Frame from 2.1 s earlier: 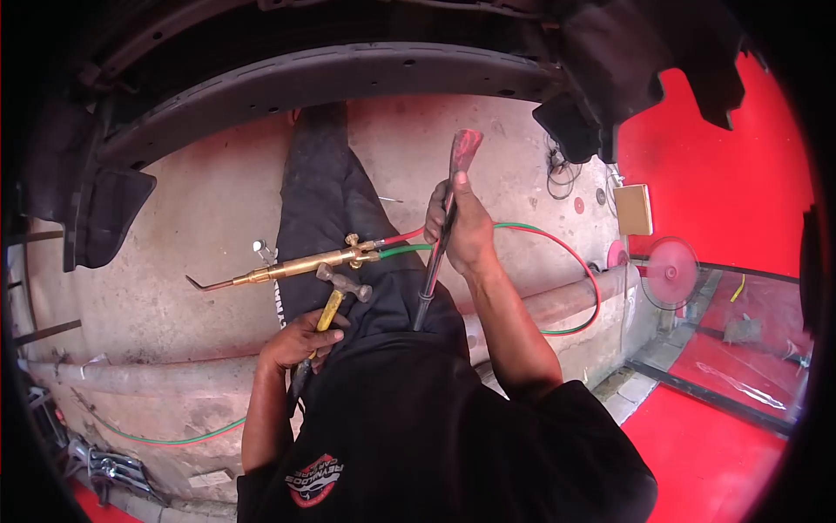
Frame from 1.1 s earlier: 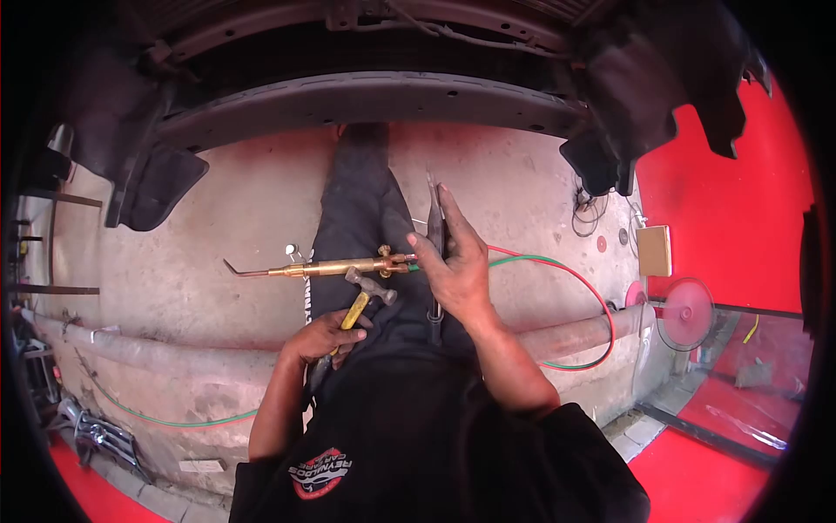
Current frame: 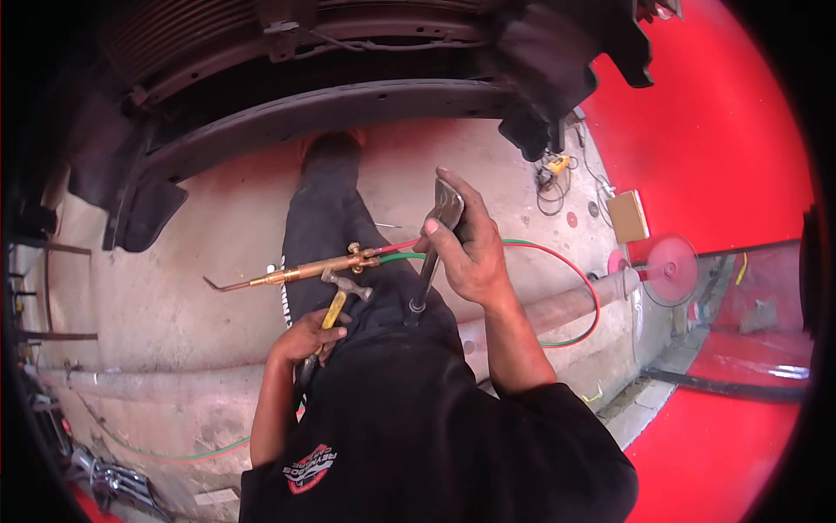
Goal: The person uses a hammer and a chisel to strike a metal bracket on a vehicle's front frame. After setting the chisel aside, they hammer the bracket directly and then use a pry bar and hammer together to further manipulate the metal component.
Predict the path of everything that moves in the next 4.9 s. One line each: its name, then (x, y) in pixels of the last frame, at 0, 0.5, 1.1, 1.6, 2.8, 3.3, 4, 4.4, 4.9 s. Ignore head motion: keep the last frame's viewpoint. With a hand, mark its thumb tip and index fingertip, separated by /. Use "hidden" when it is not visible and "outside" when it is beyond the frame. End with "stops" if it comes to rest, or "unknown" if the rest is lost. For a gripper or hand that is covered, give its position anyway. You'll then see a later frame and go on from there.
flat-bladed steel chisel bar: (432, 252) (431, 219) (426, 222) (420, 228) (422, 227) (417, 227) (402, 234) (405, 217) (400, 222)
right hand: (429, 225)/(437, 179) (443, 164)/(435, 154) (446, 138)/(432, 139) (426, 180)/(415, 186) (403, 201)/(423, 209) (395, 201)/(410, 218) (389, 243)/(391, 252) (395, 228)/(395, 231) (392, 238)/(394, 233)

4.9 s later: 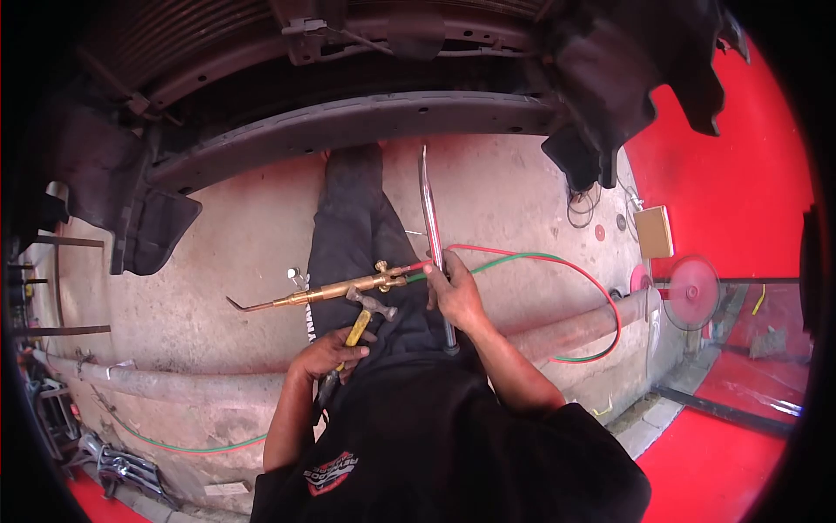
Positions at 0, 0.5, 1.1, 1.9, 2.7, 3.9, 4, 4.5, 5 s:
yellow-handled hammer: (355, 331) (358, 333) (349, 328) (353, 329) (340, 329) outside outside outside outside
flat-bladed steel chisel bar: (435, 248) (438, 218) (436, 94) outside outside outside outside outside outside
left hand: (368, 351)/(373, 341) (371, 353)/(376, 344) (359, 351)/(370, 341) (363, 343)/(372, 340) (341, 335)/(348, 321) (175, 13)/outside (185, 13)/outside (182, 13)/outside (169, 11)/outside
right hand: (426, 267)/(427, 259) (431, 247)/(431, 234) (427, 136)/(436, 81) (441, 2)/(447, 2) outside outside outside outside outside

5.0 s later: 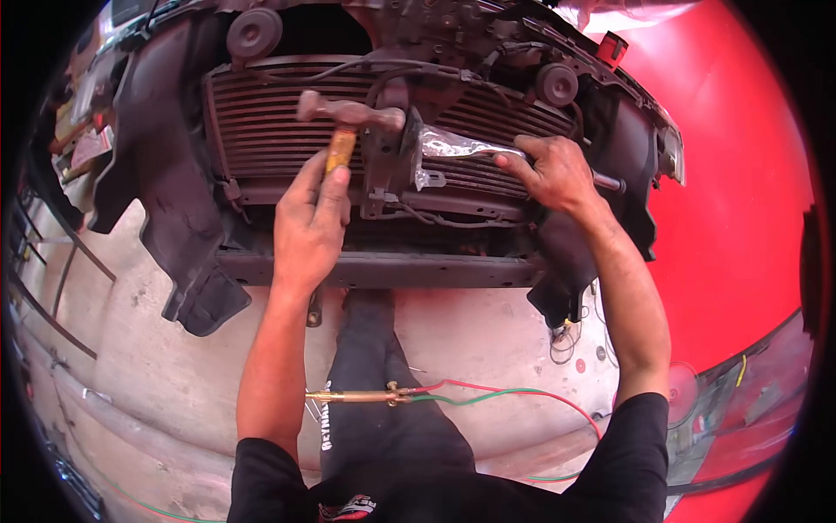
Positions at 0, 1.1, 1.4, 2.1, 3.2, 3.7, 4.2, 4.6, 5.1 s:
yellow-handled hammer: (340, 153) (325, 147) (335, 149) (359, 125) (361, 159) (355, 157) (346, 145) (348, 146) (338, 147)
left hand: (346, 168)/(343, 151) (346, 164)/(343, 149) (346, 165)/(341, 149) (365, 145)/(355, 114) (362, 169)/(358, 155) (360, 169)/(354, 152) (360, 155)/(360, 148) (349, 154)/(352, 146) (348, 156)/(353, 151)

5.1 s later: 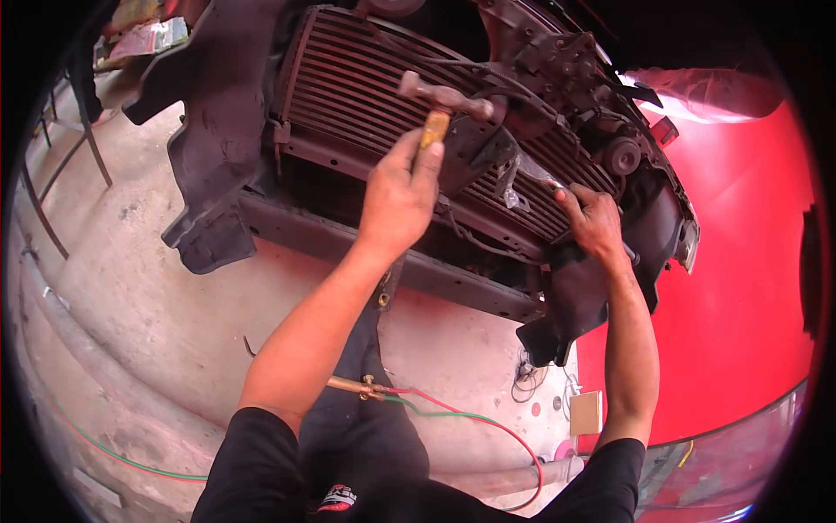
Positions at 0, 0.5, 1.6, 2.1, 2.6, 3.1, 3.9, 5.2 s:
yellow-handled hammer: (432, 135) (437, 147) (440, 165) (436, 167) (438, 163) (422, 156) (437, 160) (443, 167)
flat-bladed steel chisel bar: (570, 197) (564, 195) (557, 200) (556, 204) (557, 209) (555, 208) (569, 210) (567, 224)
left hand: (444, 148)/(441, 145) (447, 162)/(444, 157) (433, 169)/(432, 166) (433, 173)/(430, 169) (438, 174)/(437, 169) (433, 170)/(431, 167) (440, 170)/(439, 167) (433, 171)/(435, 167)
right hand: (554, 190)/(572, 206) (553, 189)/(574, 209) (539, 194)/(556, 213) (542, 198)/(556, 216) (544, 201)/(559, 223) (544, 200)/(558, 224) (549, 203)/(570, 224) (547, 216)/(569, 236)

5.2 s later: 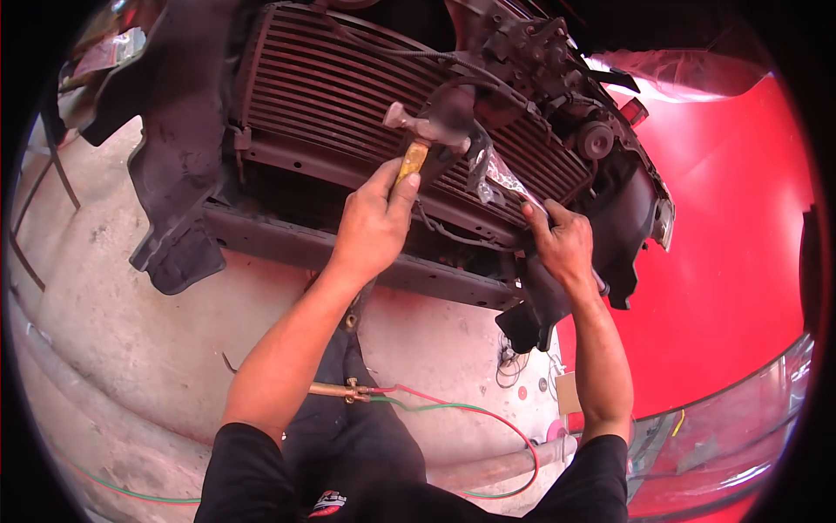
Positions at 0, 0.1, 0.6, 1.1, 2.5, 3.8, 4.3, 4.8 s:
yellow-handled hammer: (411, 163) (398, 162) (399, 162) (401, 183) (407, 166) (407, 165) (419, 156) (423, 142)
left hand: (402, 168)/(402, 164) (403, 170)/(403, 168) (407, 170)/(403, 163) (411, 190)/(404, 186) (412, 174)/(407, 173) (414, 172)/(408, 169) (427, 166)/(418, 157) (427, 148)/(421, 143)
right hand: (522, 205)/(545, 224) (522, 202)/(545, 221) (518, 205)/(537, 225) (518, 208)/(531, 226) (518, 208)/(531, 229) (518, 216)/(525, 231) (525, 213)/(547, 226) (529, 204)/(548, 215)

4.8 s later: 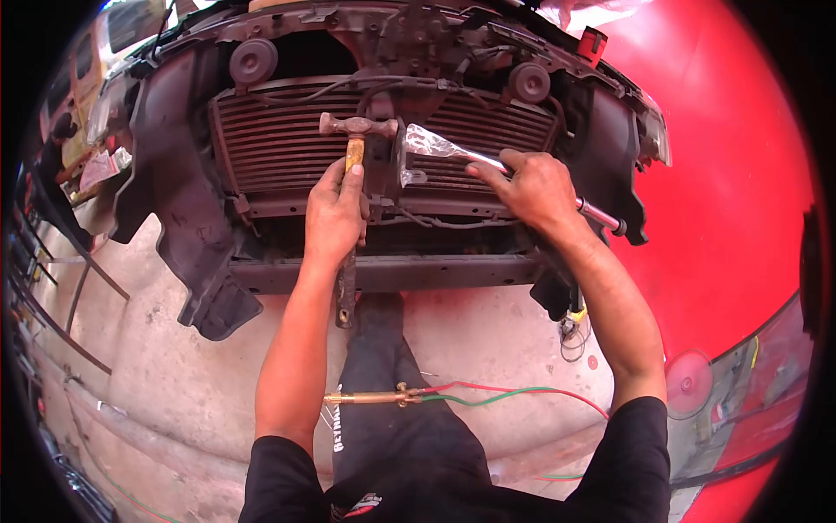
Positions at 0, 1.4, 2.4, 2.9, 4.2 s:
yellow-handled hammer: (354, 158) (377, 405) (369, 357) (382, 345) (411, 205)
flat-bladed steel chisel bar: (509, 170) (495, 431) (458, 426) (464, 420) (465, 422)
left hand: (354, 163)/(358, 159) (379, 409)/(377, 403) (372, 366)/(363, 353) (386, 357)/(375, 349) (430, 225)/(416, 215)
right hand: (470, 171)/(506, 173) (497, 423)/(489, 446) (456, 423)/(464, 436) (463, 419)/(467, 431) (461, 418)/(466, 430)

